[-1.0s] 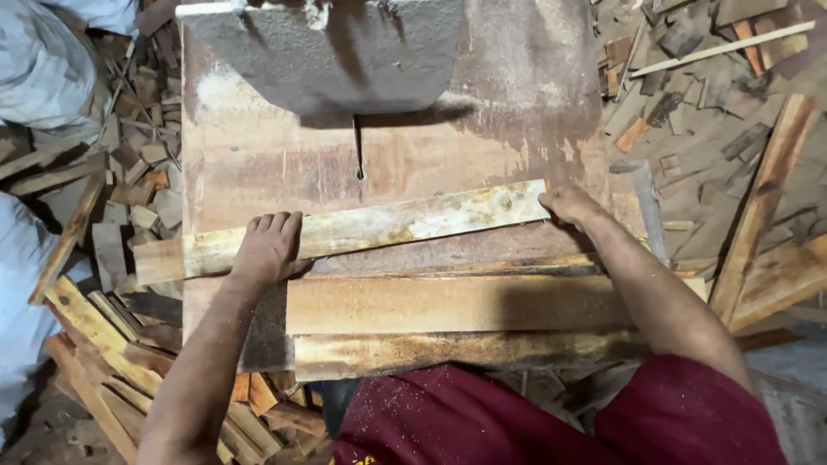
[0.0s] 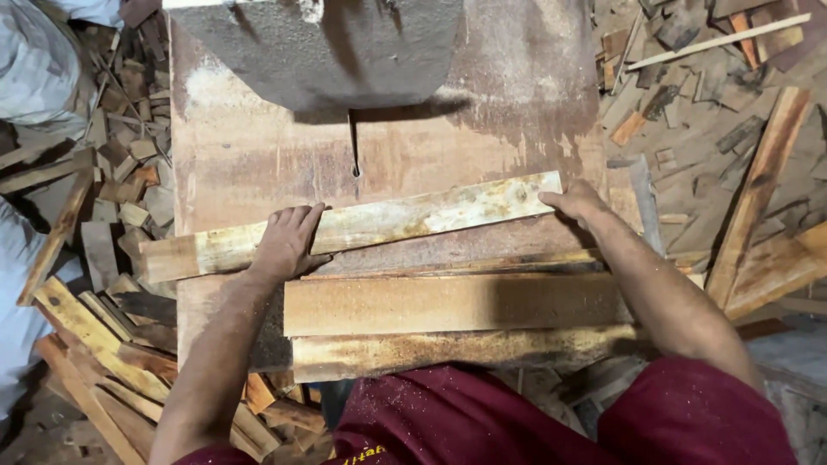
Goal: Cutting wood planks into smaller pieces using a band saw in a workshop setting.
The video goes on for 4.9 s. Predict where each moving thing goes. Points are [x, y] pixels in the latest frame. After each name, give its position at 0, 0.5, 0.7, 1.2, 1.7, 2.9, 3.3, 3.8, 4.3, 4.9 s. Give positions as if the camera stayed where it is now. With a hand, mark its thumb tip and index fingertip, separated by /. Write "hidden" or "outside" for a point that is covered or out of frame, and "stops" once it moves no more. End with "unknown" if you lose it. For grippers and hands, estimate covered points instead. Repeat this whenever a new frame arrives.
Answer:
stack of pale mottled wood planks: [351, 227] [355, 228] [354, 227] [350, 229] [291, 242] [275, 247] [283, 247] stops
left hand: [329, 260]/[319, 203] [325, 262]/[317, 201] [324, 261]/[318, 203] [326, 260]/[319, 202] [282, 276]/[267, 210] [292, 275]/[283, 217] [295, 273]/[285, 218] [299, 273]/[291, 221] [292, 274]/[287, 219] [299, 276]/[289, 221]
right hand: [541, 198]/[551, 203] [529, 206]/[536, 196] [530, 206]/[535, 206] [525, 207]/[533, 201] [473, 238]/[462, 221] [480, 183]/[473, 153] [481, 183]/[474, 150] [481, 181]/[475, 147] [472, 191]/[469, 161] [495, 177]/[492, 148]

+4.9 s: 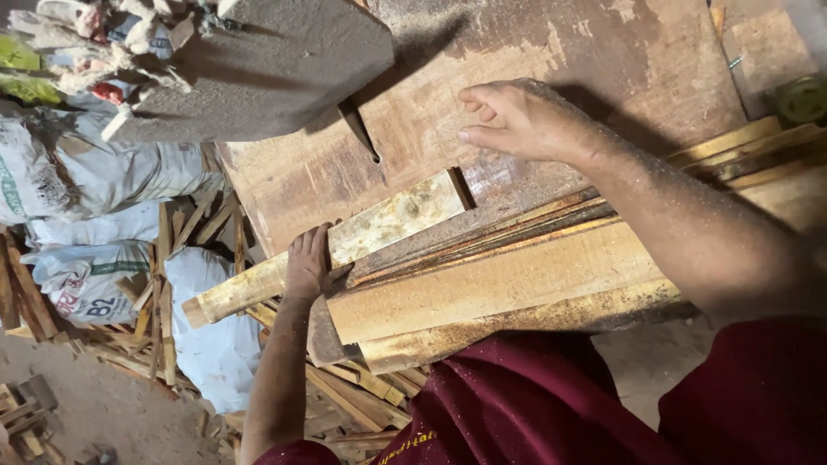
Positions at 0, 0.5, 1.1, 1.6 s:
right hand: [466, 136]/[466, 97] [483, 214]/[475, 192] [484, 222]/[475, 185] [421, 235]/[410, 224]

